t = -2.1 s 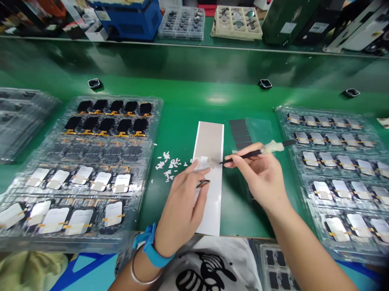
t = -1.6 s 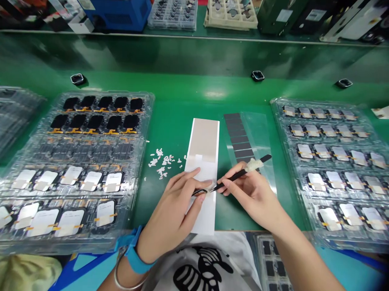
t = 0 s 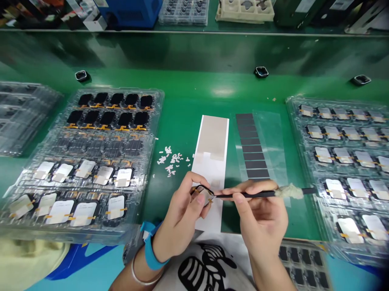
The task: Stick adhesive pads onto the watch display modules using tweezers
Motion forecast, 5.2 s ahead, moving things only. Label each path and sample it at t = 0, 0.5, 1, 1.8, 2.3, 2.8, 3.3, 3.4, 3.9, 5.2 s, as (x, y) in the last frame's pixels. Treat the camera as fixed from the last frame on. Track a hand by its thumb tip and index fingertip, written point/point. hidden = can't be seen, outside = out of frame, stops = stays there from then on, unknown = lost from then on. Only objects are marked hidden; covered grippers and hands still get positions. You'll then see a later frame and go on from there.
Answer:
black tweezers with taped handle: (264, 194) (263, 192) (263, 192) (263, 192) (285, 193) (341, 190) (313, 186) (311, 185) (312, 183) (311, 223)
watch display module with orange ribbon: (204, 194) (205, 196) (206, 194) (205, 195) (203, 195) (237, 207) (240, 215) (240, 215) (241, 216) (227, 191)
left hand: (204, 189)/(208, 192) (206, 188)/(208, 193) (206, 186)/(209, 194) (208, 188)/(205, 197) (212, 192)/(206, 195) (244, 210)/(253, 204) (252, 216)/(258, 211) (253, 216)/(259, 210) (252, 214)/(259, 209) (233, 194)/(239, 164)
right hand: (237, 190)/(247, 193) (237, 190)/(248, 192) (237, 190)/(248, 193) (237, 191)/(248, 192) (259, 187)/(268, 186) (294, 184)/(302, 184) (275, 184)/(282, 183) (274, 184)/(281, 183) (276, 182)/(284, 183) (256, 200)/(275, 206)

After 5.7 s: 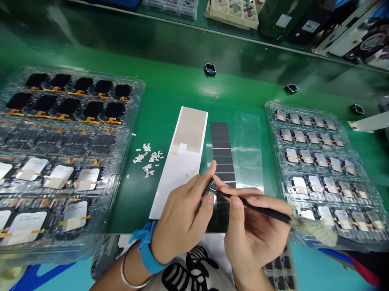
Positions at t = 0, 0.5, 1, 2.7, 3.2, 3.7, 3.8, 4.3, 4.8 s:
black tweezers with taped handle: (280, 216) (278, 214) (279, 216) hidden hidden (248, 201) (218, 232) (187, 210) (184, 208)
watch display module with orange ribbon: (208, 189) (209, 188) (209, 187) (103, 143) stops
watch display module with orange ribbon: (19, 101) (19, 101) (19, 101) (19, 101) outside hidden hidden (93, 196) (110, 188)
left hand: (211, 194)/(218, 162) (212, 193)/(218, 162) (210, 191)/(218, 161) (106, 139)/(103, 137) (27, 93)/(14, 87) (67, 152)/(85, 147) (110, 182)/(118, 176) (163, 176)/(166, 179) (165, 178)/(168, 180)

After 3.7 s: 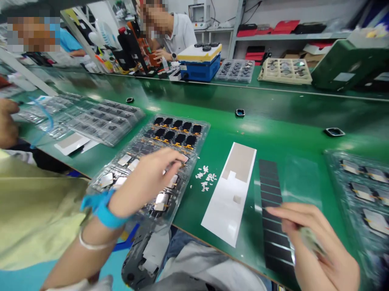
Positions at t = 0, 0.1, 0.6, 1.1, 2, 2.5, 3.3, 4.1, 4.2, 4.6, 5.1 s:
black tweezers with taped handle: (304, 234) (276, 246) (242, 225) (240, 223) (253, 185) (256, 191) (257, 192) (347, 244) (329, 224) (280, 199) (296, 235)
watch display module with orange ribbon: (181, 162) (197, 183) (214, 193) (213, 197) (216, 196) (219, 199) (220, 201) (245, 232) (232, 212) (228, 216) (233, 209)
white backing sheet with beige pads: (232, 188) (232, 188) (232, 188) (232, 188) (232, 188) (232, 188) (232, 188) (232, 188) (232, 188) (232, 187) (237, 197)
left hand: (180, 162)/(184, 161) (198, 185)/(201, 183) (224, 192)/(224, 196) (223, 195)/(225, 197) (216, 193)/(216, 195) (220, 195)/(218, 197) (222, 197)/(220, 197) (253, 236)/(261, 235) (238, 216)/(244, 216) (232, 221)/(239, 216) (230, 198)/(231, 200)
right hand: (278, 220)/(269, 215) (252, 216)/(245, 209) (232, 196)/(227, 190) (229, 197)/(223, 190) (224, 189)/(224, 196) (224, 192)/(224, 202) (238, 189)/(235, 200) (308, 228)/(313, 230) (292, 211)/(296, 212) (254, 195)/(261, 197) (271, 220)/(278, 224)

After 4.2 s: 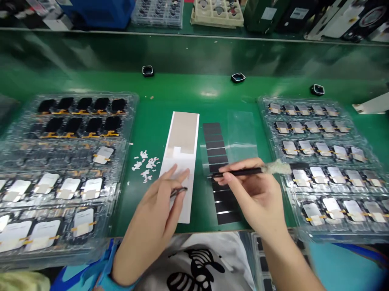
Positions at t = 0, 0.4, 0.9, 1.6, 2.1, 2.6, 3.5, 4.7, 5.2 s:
black tweezers with taped handle: (255, 171) (219, 161) (226, 197) (228, 195) (228, 197) (287, 195) (284, 192) (273, 233) (272, 227)
watch display module with orange ribbon: (179, 192) (175, 198) (171, 191) (174, 191) (174, 191) (189, 195) (227, 205) (208, 192) (208, 190)
white backing sheet with beige pads: (179, 163) (179, 164) (184, 172) stops
left hand: (183, 195)/(189, 192) (178, 202)/(185, 194) (165, 183)/(169, 183) (170, 183)/(176, 183) (170, 182)/(175, 184) (194, 194)/(191, 189) (231, 210)/(234, 205) (213, 199)/(218, 167) (212, 197)/(218, 166)
right hand: (227, 170)/(230, 169) (196, 165)/(204, 164) (206, 190)/(210, 193) (206, 189)/(212, 191) (205, 190)/(212, 193) (255, 187)/(263, 187) (254, 189)/(257, 189) (231, 210)/(251, 218) (232, 206)/(251, 213)

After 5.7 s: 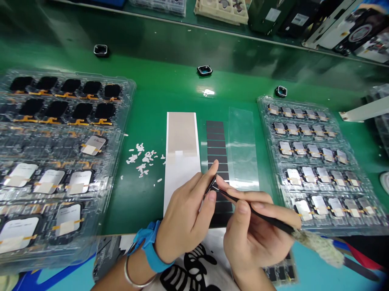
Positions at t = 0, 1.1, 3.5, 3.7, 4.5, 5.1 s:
black tweezers with taped handle: (277, 223) (274, 225) hidden hidden (182, 202) (178, 152)
watch display module with orange ribbon: (211, 186) (212, 185) (63, 145) stops
watch display module with orange ribbon: (31, 108) (31, 108) (23, 103) (99, 169) (154, 182) (159, 184)
left hand: (213, 192)/(219, 161) (211, 189)/(221, 162) (47, 115)/(39, 89) (110, 169)/(116, 161) (167, 174)/(167, 177) (166, 179)/(168, 184)

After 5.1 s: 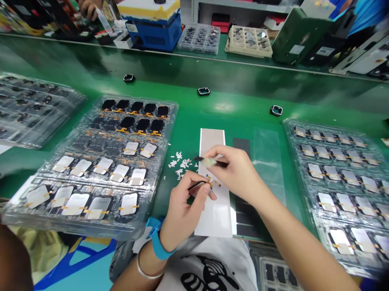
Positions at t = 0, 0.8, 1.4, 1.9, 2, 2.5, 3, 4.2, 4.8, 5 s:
black tweezers with taped handle: (214, 162) (207, 197) (221, 163) (230, 166) (229, 167) (230, 174) (228, 159) (281, 173) (272, 191) (271, 190)
watch display module with orange ribbon: (199, 187) (191, 181) (192, 183) (198, 184) (198, 184) (198, 185) (199, 184) (212, 187) stops
left hand: (206, 183)/(206, 188) (197, 178)/(200, 177) (194, 178)/(193, 179) (202, 181)/(202, 181) (201, 181)/(201, 181) (200, 181)/(200, 180) (201, 182)/(201, 184) (216, 186)/(217, 185) (210, 179)/(215, 179) (210, 179)/(214, 180)
right hand: (207, 164)/(204, 166) (206, 174)/(201, 179) (196, 173)/(201, 179) (204, 179)/(209, 186) (203, 180)/(207, 187) (204, 179)/(208, 190) (217, 163)/(214, 175) (249, 169)/(259, 171) (246, 184)/(256, 187) (245, 184)/(255, 186)

